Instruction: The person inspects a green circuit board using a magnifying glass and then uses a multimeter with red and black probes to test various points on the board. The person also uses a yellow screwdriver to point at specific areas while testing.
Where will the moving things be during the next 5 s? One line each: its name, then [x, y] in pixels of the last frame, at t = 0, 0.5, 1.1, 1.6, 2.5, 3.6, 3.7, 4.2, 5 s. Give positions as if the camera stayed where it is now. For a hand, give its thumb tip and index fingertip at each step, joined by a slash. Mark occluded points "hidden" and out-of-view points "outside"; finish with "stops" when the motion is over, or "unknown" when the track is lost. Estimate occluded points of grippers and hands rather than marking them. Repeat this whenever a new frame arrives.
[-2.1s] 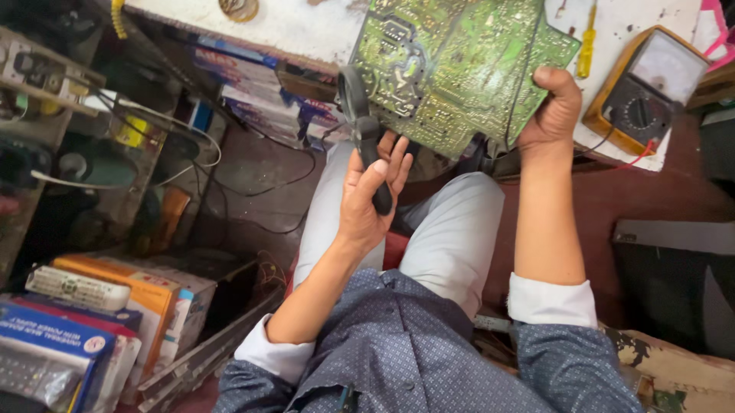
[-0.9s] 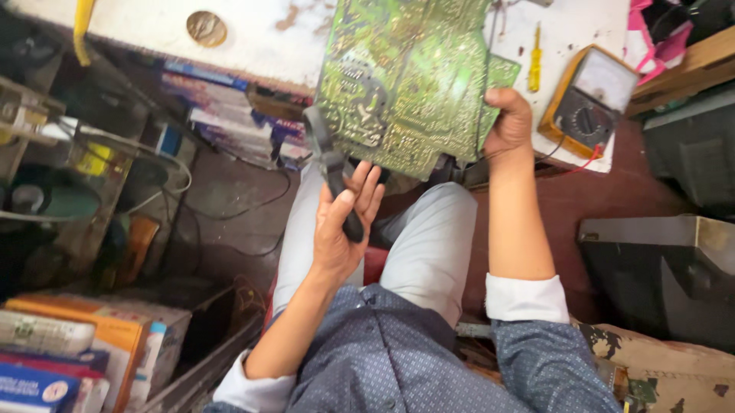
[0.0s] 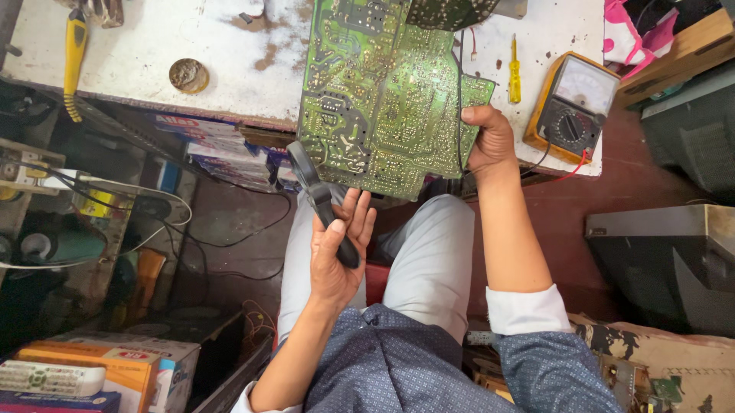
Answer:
black magnifying glass: [320, 197] [321, 198] [353, 198] [414, 160] [434, 157] [436, 156] [435, 153] [433, 151] [432, 136]
left hand: [339, 225]/[342, 213] [340, 225]/[342, 212] [374, 229]/[364, 212] [424, 196]/[402, 178] [442, 190]/[419, 172] [444, 192]/[420, 177] [443, 190]/[419, 176] [441, 186]/[417, 177] [443, 172]/[418, 158]
right hand: [468, 114]/[446, 87] [467, 114]/[447, 86] [467, 114]/[446, 86] [467, 112]/[449, 83] [472, 112]/[458, 105] [477, 110]/[458, 104] [477, 111]/[459, 103] [472, 113]/[457, 104] [468, 113]/[454, 89]

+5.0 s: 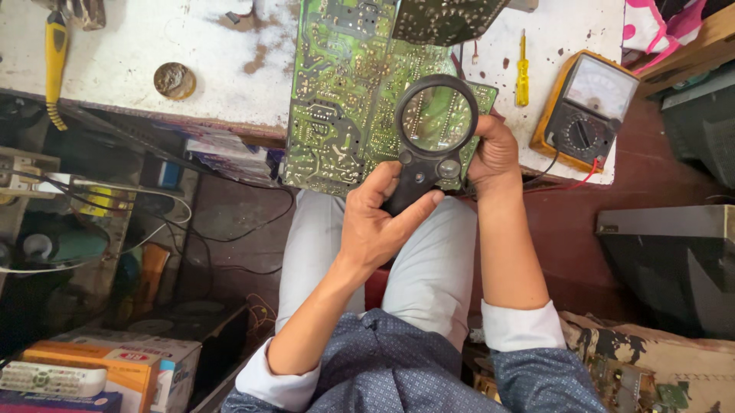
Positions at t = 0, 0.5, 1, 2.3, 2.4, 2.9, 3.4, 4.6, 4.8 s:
green circuit board: [377, 89] [381, 96] [383, 116] [367, 154] [365, 162] [355, 171] [352, 148] [393, 135] [391, 135]
black magnifying glass: [425, 156] [378, 203] [257, 217] [203, 227] [198, 228] [168, 238] [155, 235] [253, 210] [253, 205]
left hand: [436, 195]/[410, 179] [389, 239]/[379, 214] [279, 237]/[274, 224] [208, 268]/[222, 260] [200, 268]/[219, 263] [164, 282]/[193, 275] [154, 285]/[184, 269] [267, 236]/[283, 227] [266, 231]/[281, 224]
right hand: [468, 123]/[454, 97] [468, 124]/[452, 91] [467, 129]/[461, 116] [470, 128]/[462, 124] [469, 135]/[463, 128] [456, 155]/[450, 147] [459, 142]/[455, 149] [488, 129]/[479, 151] [489, 125]/[476, 144]

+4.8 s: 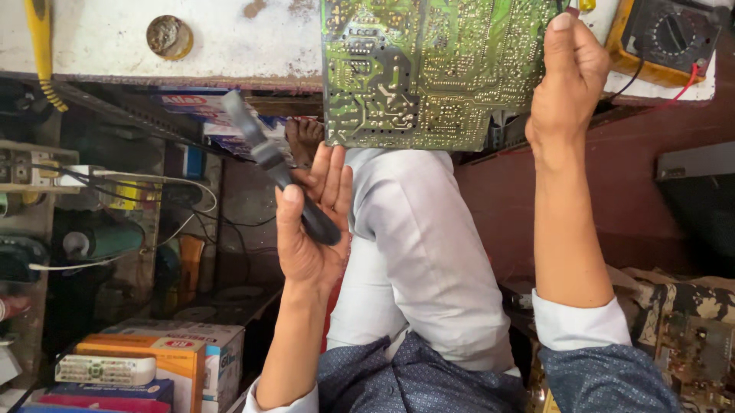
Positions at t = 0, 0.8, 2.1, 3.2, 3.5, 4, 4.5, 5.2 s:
green circuit board: [431, 55] [430, 27] stops
black magnifying glass: [273, 163] [248, 74] [230, 38] stops
red multimeter probe: hidden hidden hidden hidden [510, 233] [587, 232] [573, 127] [452, 144]
black circuit board cable: outside outside outside [542, 3] stops
left hand: [292, 190]/[309, 182] [262, 104]/[243, 100] [300, 207]/[284, 200] [390, 250]/[382, 250] [420, 309]/[404, 312] [439, 349]/[412, 345] [448, 351]/[424, 342] [433, 339]/[413, 335]
right hand: [561, 22]/[541, 56] [547, 44]/[542, 37] [630, 57]/[633, 48] [512, 166]/[515, 168] [506, 218]/[497, 220] [593, 204]/[593, 204] [589, 141]/[592, 126] [436, 144]/[438, 137]

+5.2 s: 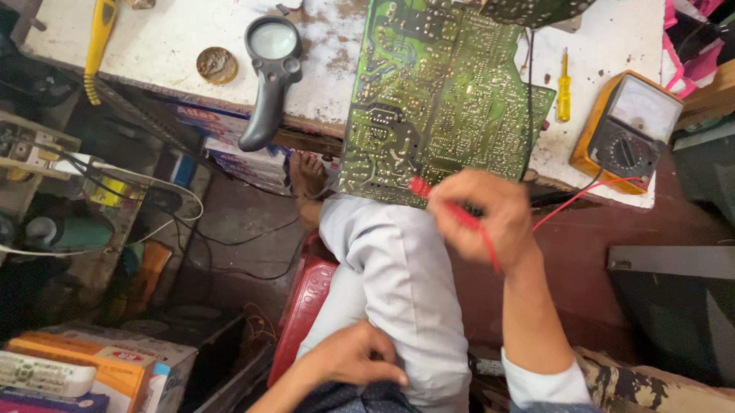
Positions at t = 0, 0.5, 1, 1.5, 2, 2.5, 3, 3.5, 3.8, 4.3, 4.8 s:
yellow soldering iron: [101, 25] [101, 25] [113, 44] [351, 292] [588, 252] [599, 248] [551, 193] [527, 174] [521, 175] [511, 178] [707, 256]
red multimeter probe: [446, 204] [356, 263] [380, 271] stops
left hand: [402, 382]/[383, 376] [150, 112]/[112, 91] [115, 87]/[95, 90] [371, 340]/[349, 335] [446, 358]/[434, 314] [424, 346]/[430, 331] [428, 408]/[409, 398] [421, 342]/[397, 345] [418, 339]/[394, 344] [408, 327]/[396, 328] [436, 331]/[428, 326]
right hand: [437, 203]/[441, 197] [394, 278]/[365, 259] [424, 289]/[411, 265] [336, 333]/[341, 304] [615, 261]/[593, 242] [623, 253]/[602, 237] [569, 190]/[565, 178] [544, 168]/[537, 170] [541, 169]/[528, 171] [530, 174]/[519, 171] [732, 206]/[728, 192]

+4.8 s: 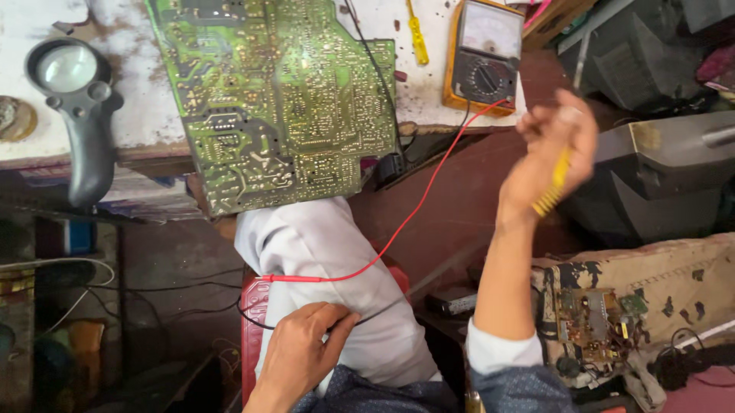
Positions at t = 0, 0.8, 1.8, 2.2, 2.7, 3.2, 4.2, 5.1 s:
yellow soldering iron: [563, 161] [502, 76] [566, 155] [569, 155] [452, 155] [391, 131] [377, 142] [381, 141]
yellow and black analog multimeter: [486, 55] [457, 35] [452, 25] stops
left hand: [354, 320]/[346, 317] [391, 302]/[385, 296] [395, 308]/[392, 302] [386, 309]/[384, 301] [356, 325]/[353, 319] [337, 321]/[331, 315] [299, 299]/[294, 288] [77, 178]/[77, 164]
right hand: [566, 108]/[562, 95] [476, 55]/[499, 38] [572, 143]/[560, 137] [582, 145]/[566, 139] [475, 144]/[459, 156] [410, 122]/[396, 120] [392, 134]/[379, 129] [398, 133]/[383, 129]

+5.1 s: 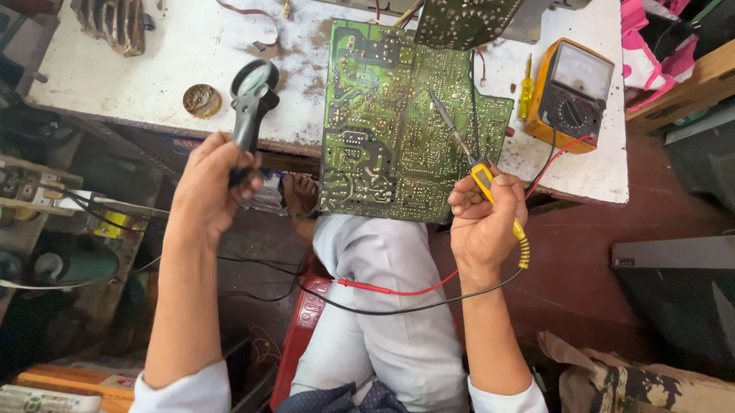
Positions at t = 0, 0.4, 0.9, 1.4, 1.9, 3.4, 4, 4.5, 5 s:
black magnifying glass: [249, 115] [385, 146] [424, 168] [420, 178] stops
yellow soldering iron: [486, 184] [501, 186] [500, 192] [490, 196] [487, 201] [475, 197] [461, 195] [456, 186] [462, 188]
left hand: [250, 155]/[249, 144] [384, 195]/[362, 162] [407, 201]/[388, 167] [403, 208]/[384, 176] [403, 210]/[383, 177] [398, 209]/[378, 177] [395, 210]/[377, 178] [393, 214]/[374, 180] [391, 216]/[372, 182]
right hand: [503, 180]/[490, 173] [521, 185]/[508, 174] [513, 187]/[504, 183] [501, 192]/[494, 185] [498, 199]/[493, 188] [484, 193]/[479, 183] [462, 195]/[462, 182] [452, 179]/[459, 167] [459, 181]/[464, 171]

